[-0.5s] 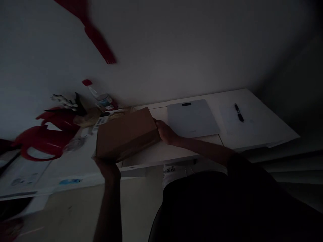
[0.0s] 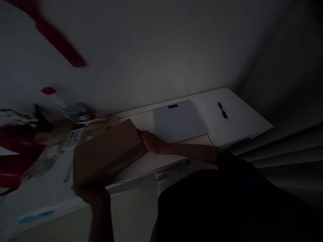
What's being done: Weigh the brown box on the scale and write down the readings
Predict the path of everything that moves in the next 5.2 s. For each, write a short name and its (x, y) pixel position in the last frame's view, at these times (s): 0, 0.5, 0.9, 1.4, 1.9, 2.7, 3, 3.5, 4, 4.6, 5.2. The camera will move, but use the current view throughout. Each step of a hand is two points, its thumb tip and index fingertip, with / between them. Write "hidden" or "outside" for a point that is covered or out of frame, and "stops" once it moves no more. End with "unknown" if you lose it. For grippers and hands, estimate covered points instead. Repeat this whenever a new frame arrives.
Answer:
brown cardboard box: (108, 155) (214, 89) stops
black pen: (223, 110) (223, 110) (227, 103) (233, 94) (239, 97) (236, 99) (236, 99) (233, 102) (223, 111) (222, 110) hidden
right hand: (138, 137)/(131, 136) (196, 111)/(197, 112) (221, 111)/(218, 104) (227, 93)/(229, 94) (225, 97)/(229, 102) (224, 98)/(227, 103) (224, 98)/(228, 103) (224, 99)/(224, 100) (225, 107)/(218, 104) (226, 105)/(218, 102) (214, 103)/(212, 104)

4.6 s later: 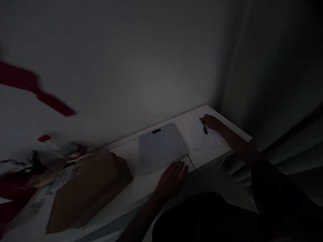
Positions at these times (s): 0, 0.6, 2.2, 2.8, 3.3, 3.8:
brown cardboard box: (90, 190) (90, 190) (81, 193) (93, 166) (148, 137) (154, 139)
left hand: (182, 175)/(187, 167) outside/(49, 241) (57, 220)/(59, 204) (73, 188)/(72, 171) (128, 153)/(131, 146) (134, 153)/(136, 146)
right hand: (207, 122)/(200, 120) (189, 124)/(188, 125) (105, 187)/(115, 161) (120, 161)/(126, 140) (169, 135)/(171, 124) (172, 137)/(174, 127)

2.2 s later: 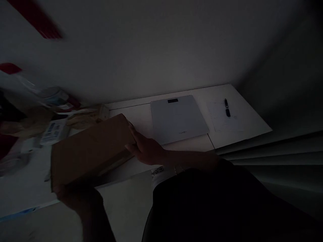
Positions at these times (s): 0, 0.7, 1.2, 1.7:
brown cardboard box: (92, 153) (108, 126) (174, 106) (176, 110)
left hand: (66, 178)/(62, 161) (87, 148)/(78, 125) (153, 118)/(152, 110) (156, 120)/(155, 113)
right hand: (122, 151)/(128, 125) (149, 126)/(151, 101) (204, 108)/(203, 95) (204, 112)/(203, 100)

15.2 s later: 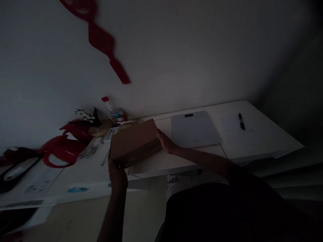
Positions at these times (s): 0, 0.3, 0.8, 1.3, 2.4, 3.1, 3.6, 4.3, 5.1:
brown cardboard box: (135, 143) (134, 147) (136, 146) (143, 136) stops
black pen: (242, 122) (242, 122) (242, 122) (242, 122) (255, 110) (254, 110) (255, 109) (247, 117) (243, 121)
right hand: (156, 132)/(151, 128) (154, 136)/(151, 131) (152, 137)/(148, 130) (203, 128)/(205, 132) (241, 108)/(244, 113) (242, 110)/(245, 114) (243, 110)/(245, 114) (240, 115)/(238, 113) (244, 119)/(236, 116)

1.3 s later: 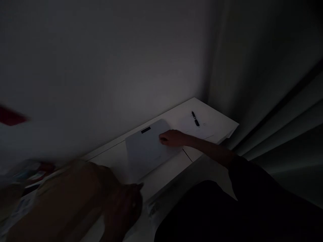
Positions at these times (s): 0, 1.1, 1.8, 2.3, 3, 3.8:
black pen: (195, 119) (201, 106) (200, 106) (200, 105) (197, 115) (196, 118)
left hand: (139, 192)/(142, 184) (198, 153)/(203, 147) (197, 152)/(202, 147) (197, 151)/(202, 146) (197, 152)/(201, 145) (185, 170)/(189, 161)
right hand: (160, 143)/(165, 145) (191, 106)/(195, 110) (193, 109)/(196, 111) (194, 108)/(196, 111) (193, 113)/(191, 112) (198, 115)/(191, 114)

